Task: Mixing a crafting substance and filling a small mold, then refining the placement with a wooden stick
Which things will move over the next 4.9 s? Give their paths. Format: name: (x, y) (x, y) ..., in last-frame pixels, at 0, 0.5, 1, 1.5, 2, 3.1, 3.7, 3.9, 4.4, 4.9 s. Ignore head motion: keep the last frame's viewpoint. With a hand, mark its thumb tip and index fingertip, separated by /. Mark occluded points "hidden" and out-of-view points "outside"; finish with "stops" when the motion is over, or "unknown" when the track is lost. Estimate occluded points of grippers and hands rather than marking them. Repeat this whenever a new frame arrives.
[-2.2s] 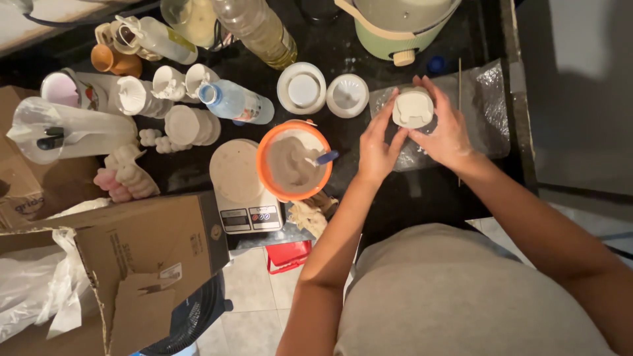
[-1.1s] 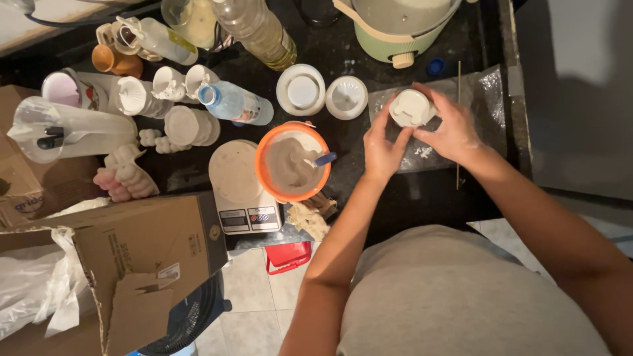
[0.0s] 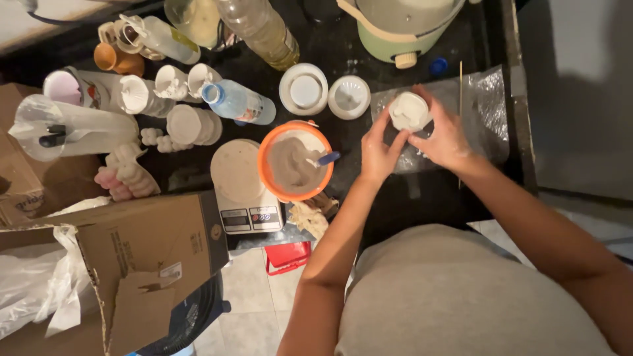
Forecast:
long thin wooden stick: (461, 124) (461, 124) (461, 124) (461, 124) (461, 124) (470, 46) (469, 48) (473, 53) stops
right hand: (407, 134)/(420, 84) (408, 133)/(420, 82) (407, 132)/(418, 77) (406, 133)/(420, 77) (452, 129)/(467, 130) (459, 55)/(461, 59) (461, 54)/(465, 54) (469, 57)/(473, 59) (465, 63)/(467, 67) (475, 57)/(479, 58)

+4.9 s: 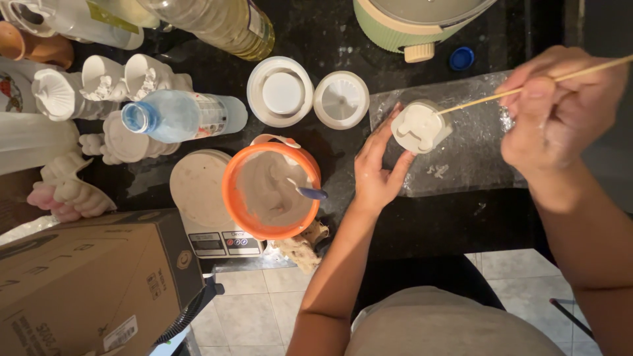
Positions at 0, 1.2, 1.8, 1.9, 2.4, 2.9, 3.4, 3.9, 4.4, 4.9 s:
long thin wooden stick: (538, 85) (537, 92) (539, 99) (538, 98) (534, 111) (537, 113) (561, 84) (493, 121) stops
left hand: (414, 149)/(398, 119) (414, 149)/(398, 118) (414, 149)/(400, 118) (414, 149)/(399, 117) (414, 149)/(398, 118) (414, 148)/(399, 118) (414, 150)/(397, 120) (431, 158)/(402, 103) (436, 144)/(398, 121) (433, 146)/(397, 121)
right hand: (538, 78)/(541, 76) (508, 94)/(496, 100) (503, 104)/(496, 104) (509, 103)/(491, 108) (505, 114)/(487, 119) (505, 117)/(488, 118) (620, 63)/(561, 73) (418, 174)/(460, 117) (424, 163)/(441, 91) (429, 169)/(466, 96)

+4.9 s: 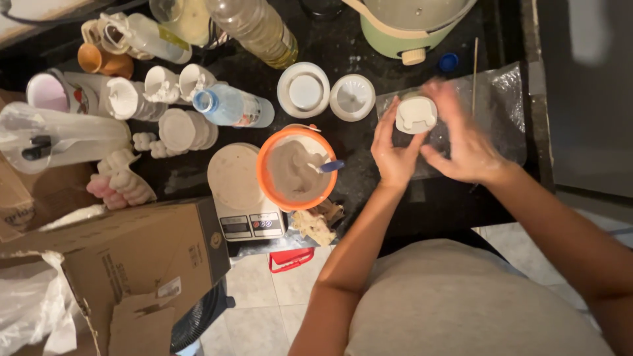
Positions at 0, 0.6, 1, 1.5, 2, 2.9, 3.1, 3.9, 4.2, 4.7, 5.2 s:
left hand: (428, 126)/(399, 106) (429, 127)/(399, 105) (430, 129)/(399, 103) (430, 133)/(403, 102) (430, 134)/(407, 104) (429, 136)/(413, 106) (432, 136)/(408, 98) (428, 135)/(409, 99) (429, 135)/(407, 95) (429, 134)/(408, 95) (428, 140)/(393, 103)
right hand: (426, 143)/(449, 79) (428, 141)/(434, 93) (433, 134)/(433, 95) (429, 135)/(430, 91) (431, 137)/(423, 83) (426, 138)/(420, 94) (431, 138)/(424, 85) (434, 137)/(460, 73) (437, 137)/(457, 73) (439, 138)/(451, 74) (431, 142)/(449, 98)

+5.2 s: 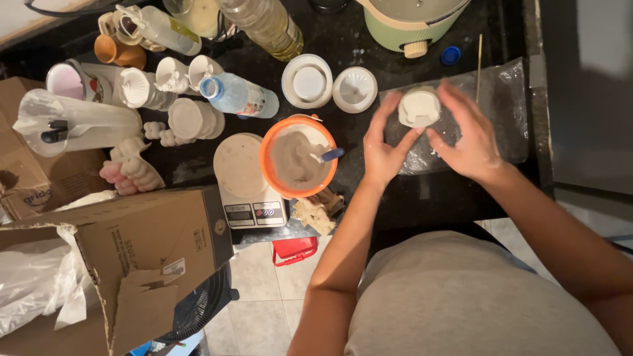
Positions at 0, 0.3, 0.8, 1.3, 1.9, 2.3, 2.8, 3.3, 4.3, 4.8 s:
long thin wooden stick: (478, 103) (478, 103) (531, 65) (509, 61) (507, 66) (505, 63) (509, 73) (502, 73) (510, 79) (525, 77)
left hand: (425, 130)/(391, 93) (427, 128)/(404, 97) stops
right hand: (428, 133)/(446, 88) (429, 131)/(441, 87) (491, 109)/(489, 109) (445, 92)/(447, 91) (443, 92)/(444, 91) (442, 94)/(443, 93) (444, 96)/(445, 95) (437, 96)/(437, 96) (447, 99)/(448, 99) (489, 88)/(488, 93)

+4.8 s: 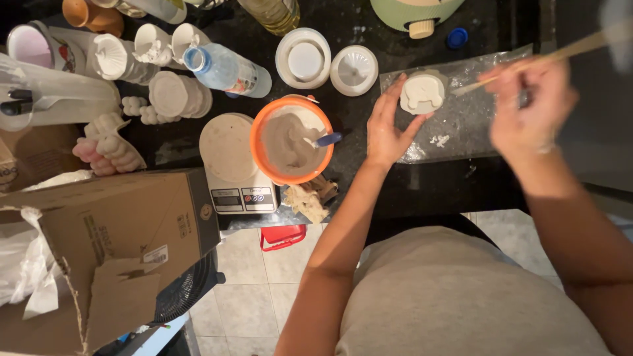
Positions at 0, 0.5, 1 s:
long thin wooden stick: (544, 59) (478, 76) (478, 76)
right hand: (503, 71)/(501, 77) (436, 119)/(465, 63) (427, 121)/(466, 58)

